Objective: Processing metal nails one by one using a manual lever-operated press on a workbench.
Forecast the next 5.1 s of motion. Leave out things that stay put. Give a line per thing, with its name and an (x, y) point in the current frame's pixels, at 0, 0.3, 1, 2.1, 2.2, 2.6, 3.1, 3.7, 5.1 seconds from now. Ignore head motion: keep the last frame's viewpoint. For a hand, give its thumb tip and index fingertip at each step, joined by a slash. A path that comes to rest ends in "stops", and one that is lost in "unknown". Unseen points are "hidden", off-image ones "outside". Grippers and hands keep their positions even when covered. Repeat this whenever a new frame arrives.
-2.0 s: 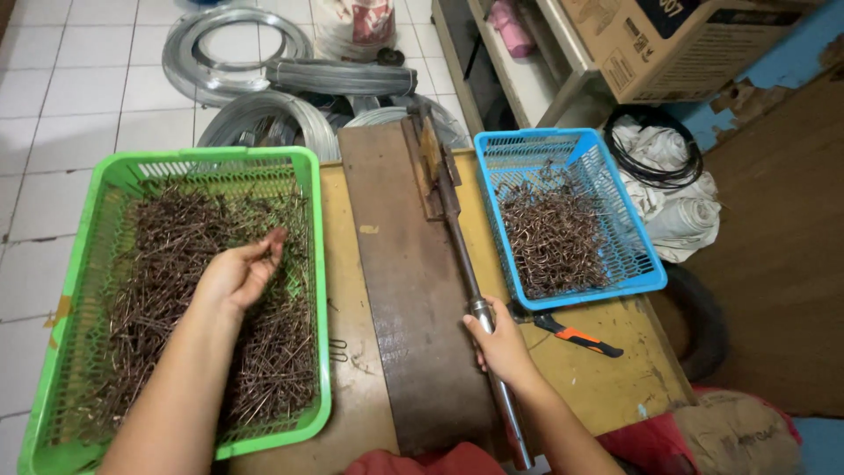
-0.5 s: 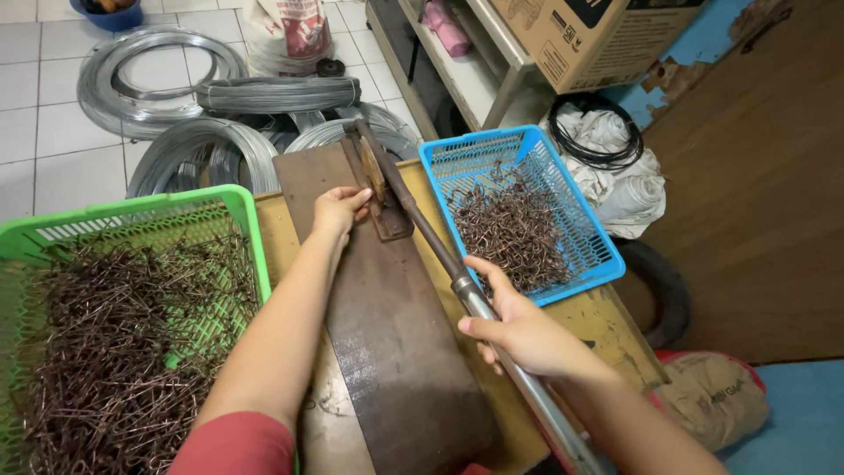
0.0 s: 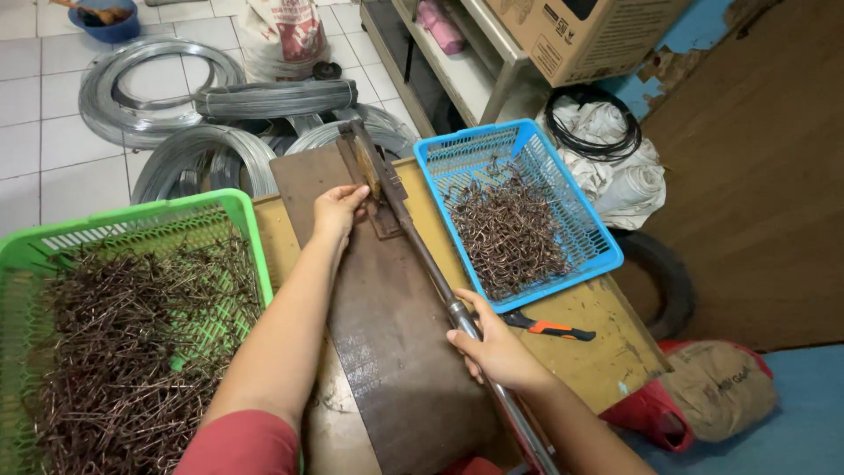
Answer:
left hand: (367, 189)/(363, 188) (362, 196)/(362, 194) (371, 194)/(371, 191) (492, 277)/(491, 244) (492, 282)/(496, 242) (491, 280)/(500, 238) (489, 275)/(502, 237) (431, 221)/(427, 206) (373, 213)/(375, 208)
right hand: (451, 334)/(453, 293) (450, 334)/(452, 299) (447, 336)/(445, 306) (440, 334)/(448, 337) (445, 335)/(450, 333) (457, 337)/(451, 332) (449, 328)/(450, 325) (451, 330)/(452, 328) (461, 322)/(471, 279)

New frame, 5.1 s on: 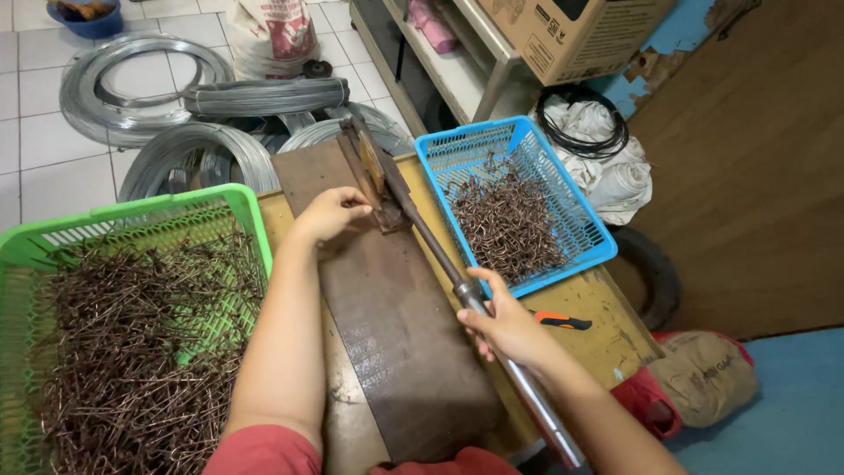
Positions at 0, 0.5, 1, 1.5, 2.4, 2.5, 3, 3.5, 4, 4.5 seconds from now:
steel press lever with chrome handle: (455, 277) (444, 289) (445, 291) (441, 290) (441, 287) (442, 285) (441, 286) (442, 287) (444, 290) (457, 268)
small bunch of copper-colored nails: (373, 207) (367, 201) (419, 210) hidden hidden hidden hidden hidden hidden hidden
small bunch of copper-colored nails: hidden hidden hidden hidden hidden hidden (197, 264) (199, 295) (219, 286) (288, 235)
left hand: (371, 211)/(373, 206) (364, 199)/(366, 197) (419, 206)/(422, 207) (385, 199)/(384, 195) (221, 309)/(185, 273) (209, 300)/(200, 286) (197, 275)/(196, 269) (177, 283)/(208, 280) (208, 283)/(222, 263) (280, 245)/(277, 231)
right hand: (460, 316)/(468, 275) (447, 325)/(454, 293) (448, 326)/(455, 293) (437, 325)/(446, 293) (439, 322)/(449, 295) (440, 322)/(451, 296) (439, 323)/(450, 295) (441, 323)/(452, 297) (441, 324)/(451, 295) (461, 309)/(461, 266)

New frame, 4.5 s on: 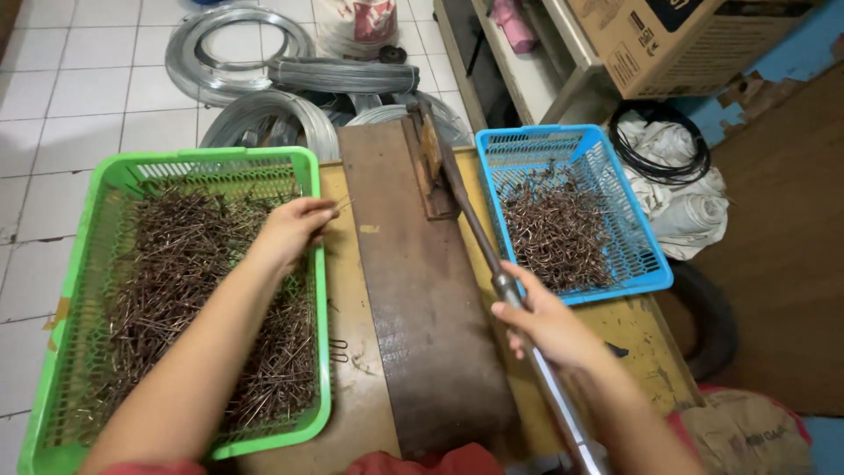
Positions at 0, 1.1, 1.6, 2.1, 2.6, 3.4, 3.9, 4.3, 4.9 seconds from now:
steel press lever with chrome handle: (496, 267) (504, 249) (494, 275) (491, 274) (490, 275) (493, 276) (487, 280) stops
small bunch of copper-colored nails: (339, 206) (434, 170) (431, 169) (432, 176) (434, 173) (444, 170) stops
left hand: (330, 213)/(329, 200) (431, 169)/(429, 163) (428, 162)/(423, 156) (428, 178)/(429, 179) (428, 174)/(430, 174) (536, 251)/(543, 219) (530, 258)/(541, 222) (529, 260)/(543, 225) (531, 258)/(546, 218)
right hand: (493, 308)/(500, 266) (504, 300)/(508, 249) (493, 302)/(498, 274) (490, 304)/(498, 268) (487, 303)/(494, 270) (477, 300)/(483, 314) (481, 308)/(486, 313) stops

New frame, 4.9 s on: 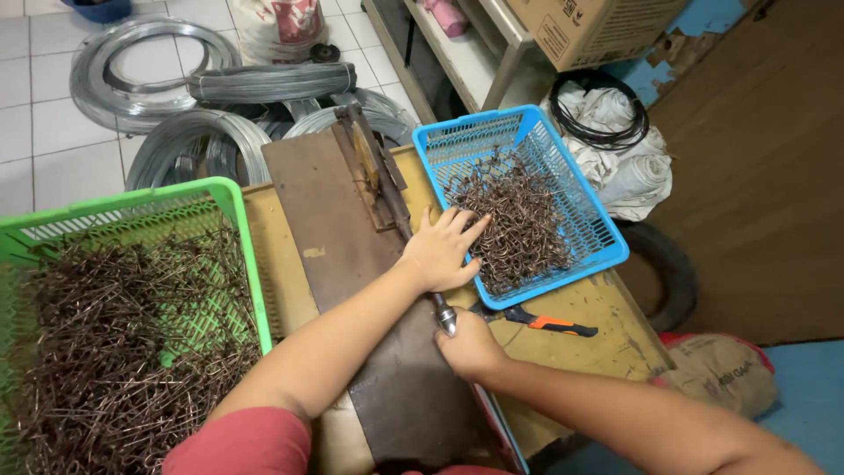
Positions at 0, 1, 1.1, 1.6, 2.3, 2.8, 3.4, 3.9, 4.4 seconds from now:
steel press lever with chrome handle: (438, 297) (433, 302) (433, 303) (441, 256) (432, 301) stops
small bunch of copper-colored nails: (367, 185) (361, 186) (362, 186) (369, 209) (376, 211) (425, 217) hidden hidden hidden
left hand: (478, 263)/(488, 217) (348, 186)/(352, 182) (352, 186)/(355, 180) (365, 210)/(368, 204) (372, 215)/(378, 208) (417, 223)/(433, 209) (259, 254)/(241, 228) (250, 332)/(220, 321) (215, 342)/(213, 334)
right hand: (440, 327)/(442, 326) (427, 332)/(427, 280) (426, 333)/(425, 280) (447, 300)/(443, 241) (429, 336)/(431, 284) (426, 332)/(427, 280) (428, 336)/(430, 285) stops

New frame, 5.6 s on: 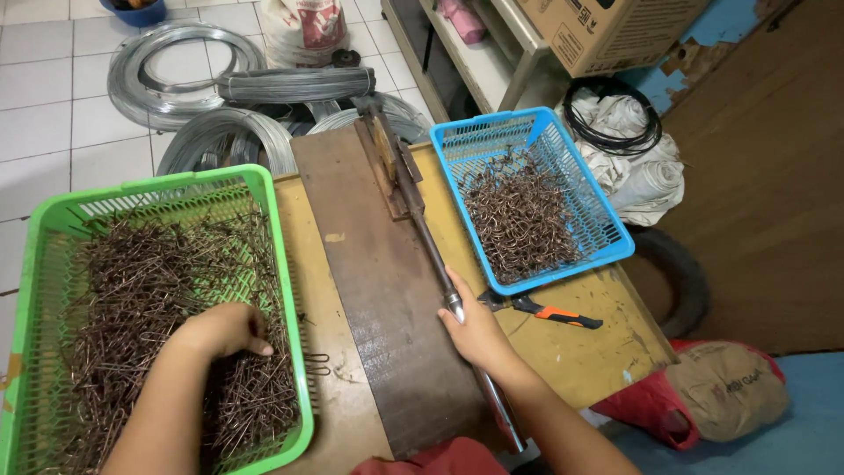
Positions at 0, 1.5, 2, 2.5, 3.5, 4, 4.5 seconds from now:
steel press lever with chrome handle: (446, 281) (446, 282) (448, 279) (455, 231) (451, 263) stops
small bunch of copper-colored nails: hidden (239, 268) (333, 217) (375, 179) (384, 176) (391, 172) (391, 173)
left hand: (274, 353)/(261, 342) (233, 269)/(241, 249) (333, 232)/(325, 219) (371, 175)/(372, 179) (373, 177)/(372, 180) (384, 173)/(385, 172) (384, 174)/(384, 173)
right hand: (441, 314)/(446, 265) (443, 311)/(448, 267) (447, 318)/(448, 264) (462, 271)/(458, 222) (446, 296)/(447, 253) stops

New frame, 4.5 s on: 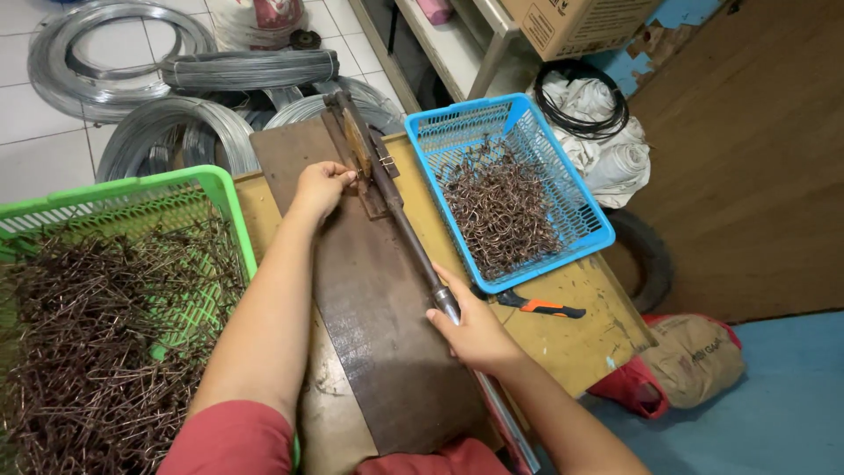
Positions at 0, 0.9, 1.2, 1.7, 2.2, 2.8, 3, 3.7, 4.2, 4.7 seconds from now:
left hand: (355, 174)/(355, 173) (353, 169)/(350, 164) (329, 155)/(328, 145) (350, 175)/(348, 170) (387, 167)/(390, 138) (467, 243)/(474, 209) (463, 249)/(475, 214) (473, 252)/(484, 206) (470, 248)/(482, 201) (350, 165)/(332, 149)
right hand: (431, 318)/(428, 270) (430, 314)/(428, 267) (430, 313)/(428, 265) (430, 314)/(430, 263) (429, 312)/(429, 265) (428, 321)/(445, 314) (428, 320)/(444, 316) (444, 328)/(448, 324) (445, 322)/(448, 317) (432, 318)/(446, 318)

